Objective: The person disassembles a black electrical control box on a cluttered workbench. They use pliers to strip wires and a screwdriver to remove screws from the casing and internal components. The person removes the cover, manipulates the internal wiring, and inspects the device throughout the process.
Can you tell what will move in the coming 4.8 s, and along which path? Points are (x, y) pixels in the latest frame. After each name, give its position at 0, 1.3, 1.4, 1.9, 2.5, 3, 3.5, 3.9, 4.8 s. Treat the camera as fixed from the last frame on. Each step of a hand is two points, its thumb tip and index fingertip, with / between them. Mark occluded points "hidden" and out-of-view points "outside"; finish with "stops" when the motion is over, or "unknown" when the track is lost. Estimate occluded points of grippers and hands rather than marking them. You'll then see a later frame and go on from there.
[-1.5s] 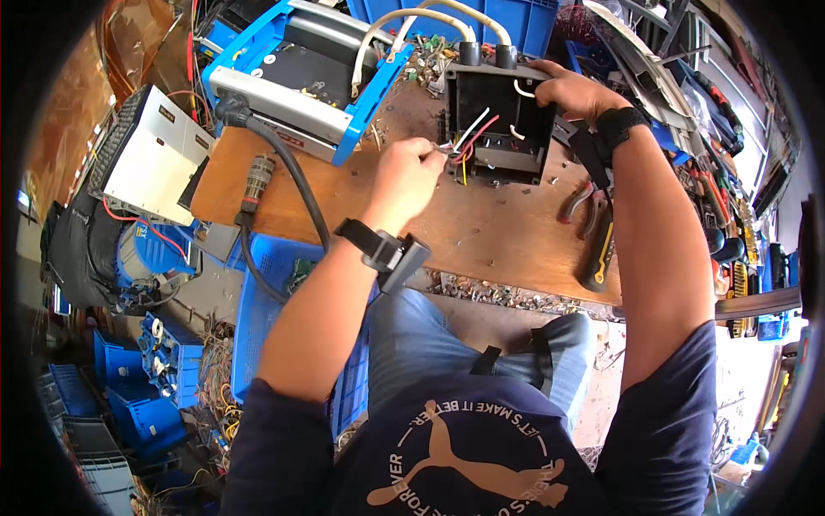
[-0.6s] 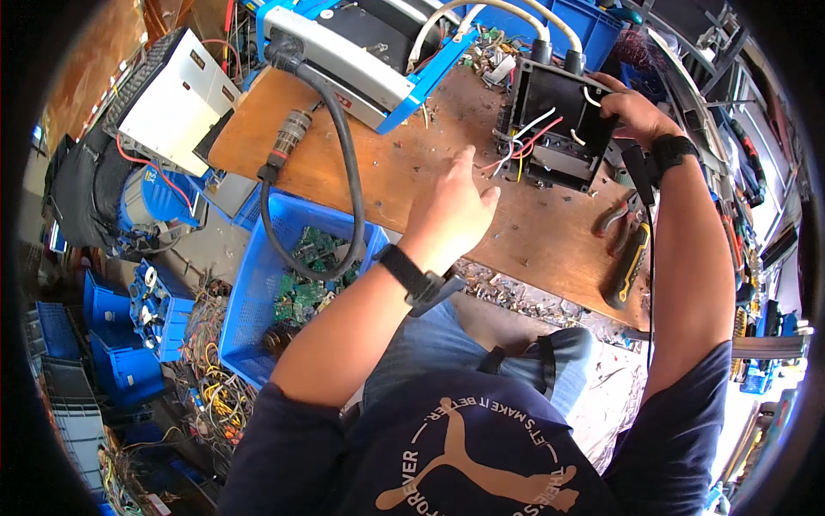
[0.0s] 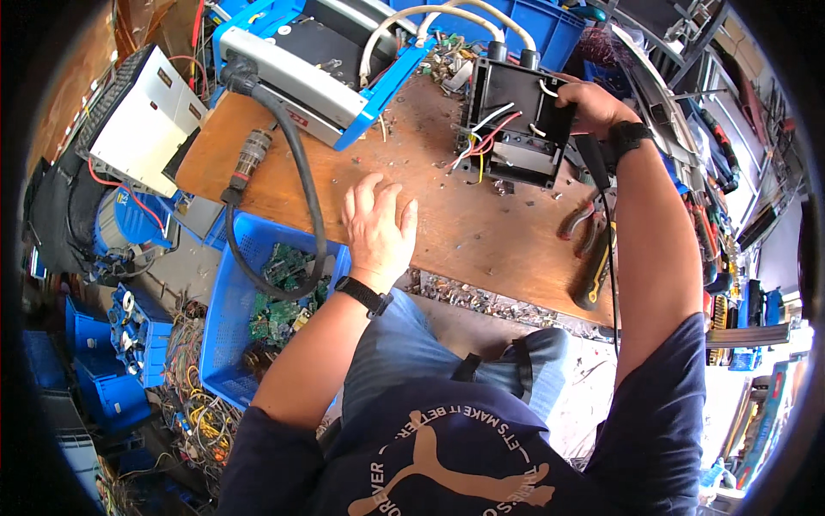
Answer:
black electrical control box with cables: (518, 124) (515, 118) (516, 117) (518, 118) (513, 124) (512, 127) (512, 125) (511, 126) (505, 135)
left hand: (408, 207)/(395, 187) (412, 216)/(400, 196) (412, 216)/(400, 197) (410, 220)/(400, 200) (505, 215)/(488, 172) (523, 207)/(485, 170) (524, 214)/(484, 170) (491, 245)/(485, 202) (442, 218)/(436, 188)

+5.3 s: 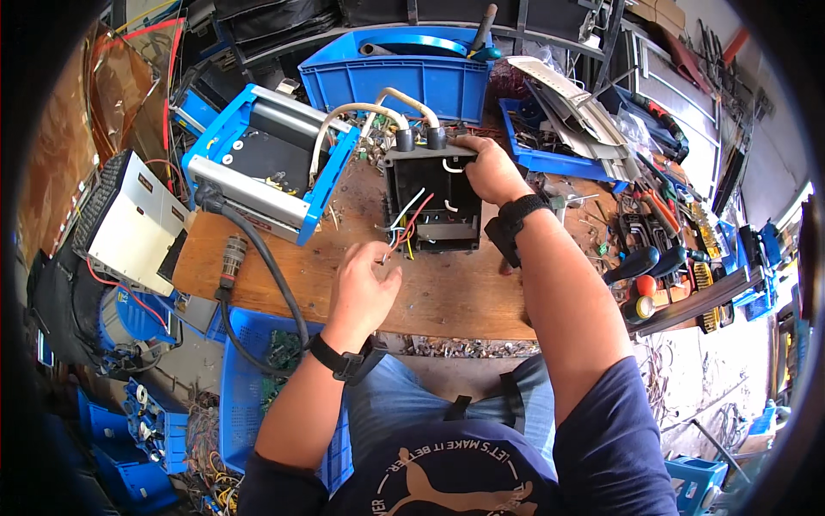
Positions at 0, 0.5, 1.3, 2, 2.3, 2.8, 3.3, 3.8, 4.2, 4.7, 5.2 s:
black electrical control box with cables: (433, 197) (439, 191) (450, 180) (464, 171) (463, 172) (448, 184) (434, 187) (452, 188) (460, 188) (464, 178) (432, 195)
left hand: (394, 272)/(386, 246) (360, 288)/(346, 269) (370, 279)/(354, 265) (377, 280)/(364, 270) (374, 282)/(366, 274) (368, 286)/(361, 277) (360, 285)/(355, 278) (367, 286)/(358, 276) (377, 285)/(367, 277) (375, 284)/(365, 278) (357, 289)/(353, 276)
right hand: (472, 165)/(458, 143) (476, 159)/(458, 139) (478, 146)/(470, 136) (492, 143)/(480, 132) (490, 143)/(478, 135) (485, 148)/(472, 132) (469, 146)/(458, 134) (486, 154)/(467, 136) (484, 148)/(468, 138) (484, 146)/(474, 142) (466, 155)/(456, 153)

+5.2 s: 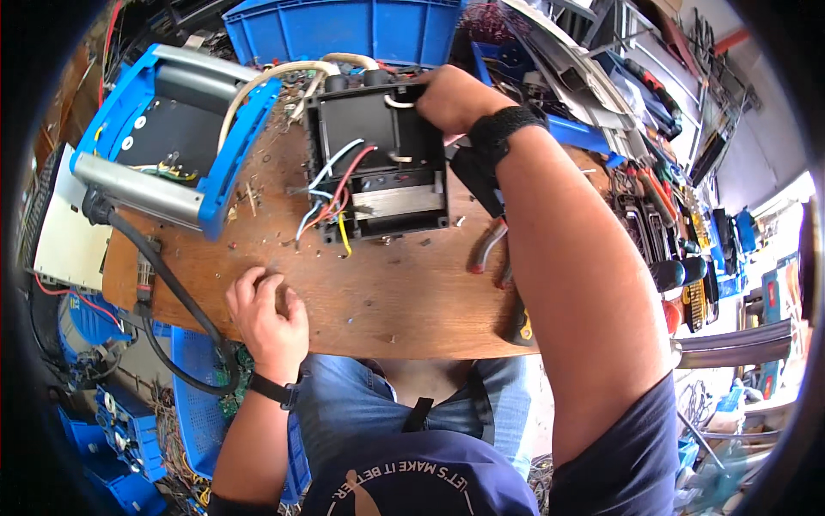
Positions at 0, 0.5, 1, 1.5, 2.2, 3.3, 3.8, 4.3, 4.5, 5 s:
black electrical control box with cables: (379, 161) (374, 169) (400, 190) (404, 199) (434, 203) (364, 250) (360, 265) (359, 266) (356, 258) (359, 258)
left hand: (285, 293)/(278, 277) (284, 292)/(274, 274) (298, 247)/(271, 202) (400, 226)/(345, 128) (447, 207)/(379, 131) (351, 210)/(294, 156) (363, 227)/(302, 161) (362, 224)/(305, 162) (360, 216)/(304, 156) (360, 214)/(305, 155)
right hand: (426, 109)/(411, 106) (424, 115)/(408, 108) (463, 150)/(428, 107) (484, 173)/(444, 115) (433, 262)/(456, 230) (365, 214)/(381, 204) (425, 217)/(445, 200) (392, 349)/(426, 339) (395, 336)/(426, 328) (413, 330)/(424, 326)

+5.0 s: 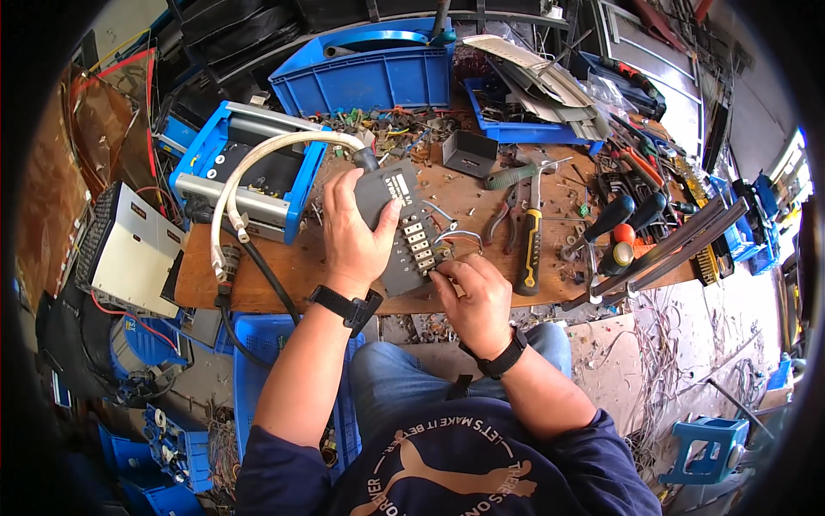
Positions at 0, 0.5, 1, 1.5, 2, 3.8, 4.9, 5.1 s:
green-handled screwdriver: (509, 177) (509, 177) (509, 177) (509, 177) (509, 177) (535, 268) (501, 270) (485, 269)
right hand: (437, 276)/(444, 271) (441, 279)/(443, 271) (492, 277)/(496, 271) (513, 300)/(519, 294) (489, 225)/(491, 222) (554, 295)/(586, 244) (514, 297)/(507, 239) (479, 305)/(488, 242)

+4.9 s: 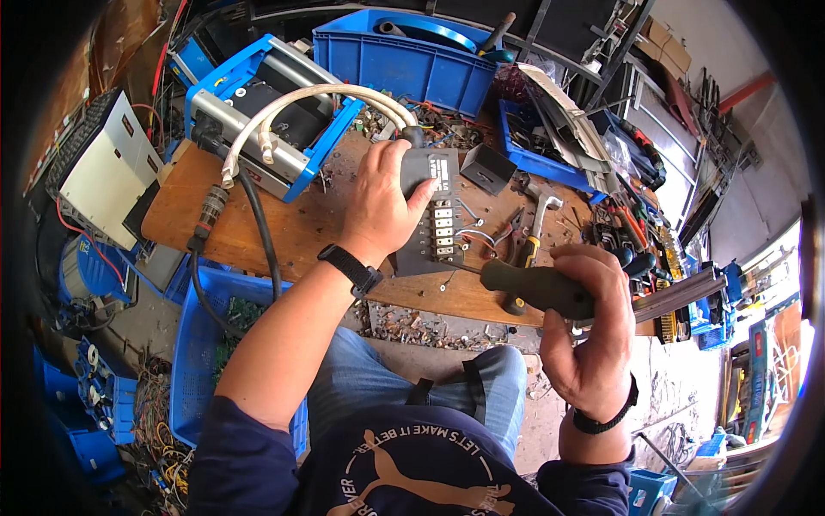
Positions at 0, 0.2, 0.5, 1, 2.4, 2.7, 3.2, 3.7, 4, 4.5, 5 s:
green-handled screwdriver: (528, 284) (515, 280) (495, 292) (493, 275) (470, 262) (474, 254) (474, 258) (473, 264) (476, 264) (516, 244) (520, 249)
right hand: (547, 310)/(567, 258) (521, 311)/(551, 257) (517, 322)/(521, 281) (522, 310)/(527, 255) (516, 296)/(506, 232) (513, 289)/(510, 223) (513, 291)/(515, 207) (510, 289)/(513, 205) (515, 298)/(509, 220) (542, 258)/(557, 215) (540, 265)/(557, 229)

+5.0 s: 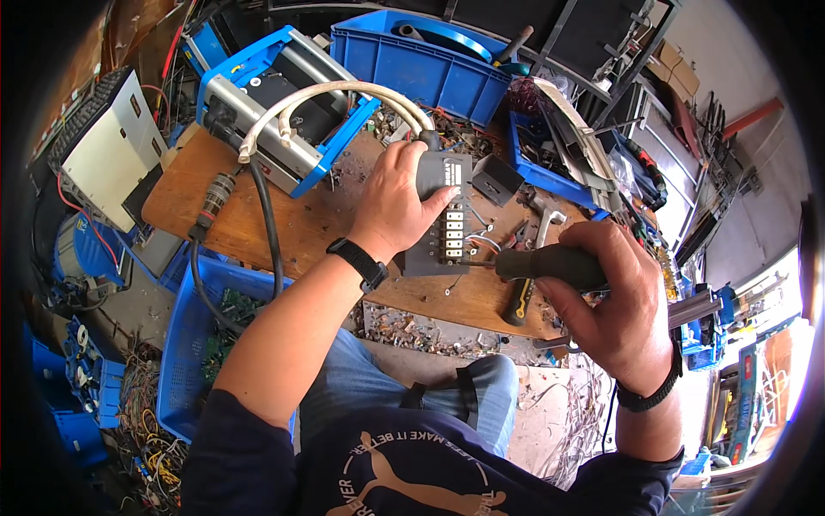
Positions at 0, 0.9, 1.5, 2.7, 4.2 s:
black electrical control box with cables: (437, 214) (440, 214) (438, 213) (436, 213) (417, 213)
green-handled screwdriver: (539, 263) (524, 286) (531, 269) (533, 269) (521, 166)
left hand: (449, 190)/(424, 145) (449, 189)/(424, 144) (448, 186)/(424, 144) (442, 181)/(422, 144) (430, 177)/(412, 140)
right hand: (551, 279)/(571, 246) (540, 310)/(545, 277) (553, 299)/(560, 250) (552, 283)/(569, 232) (543, 258)/(549, 204)

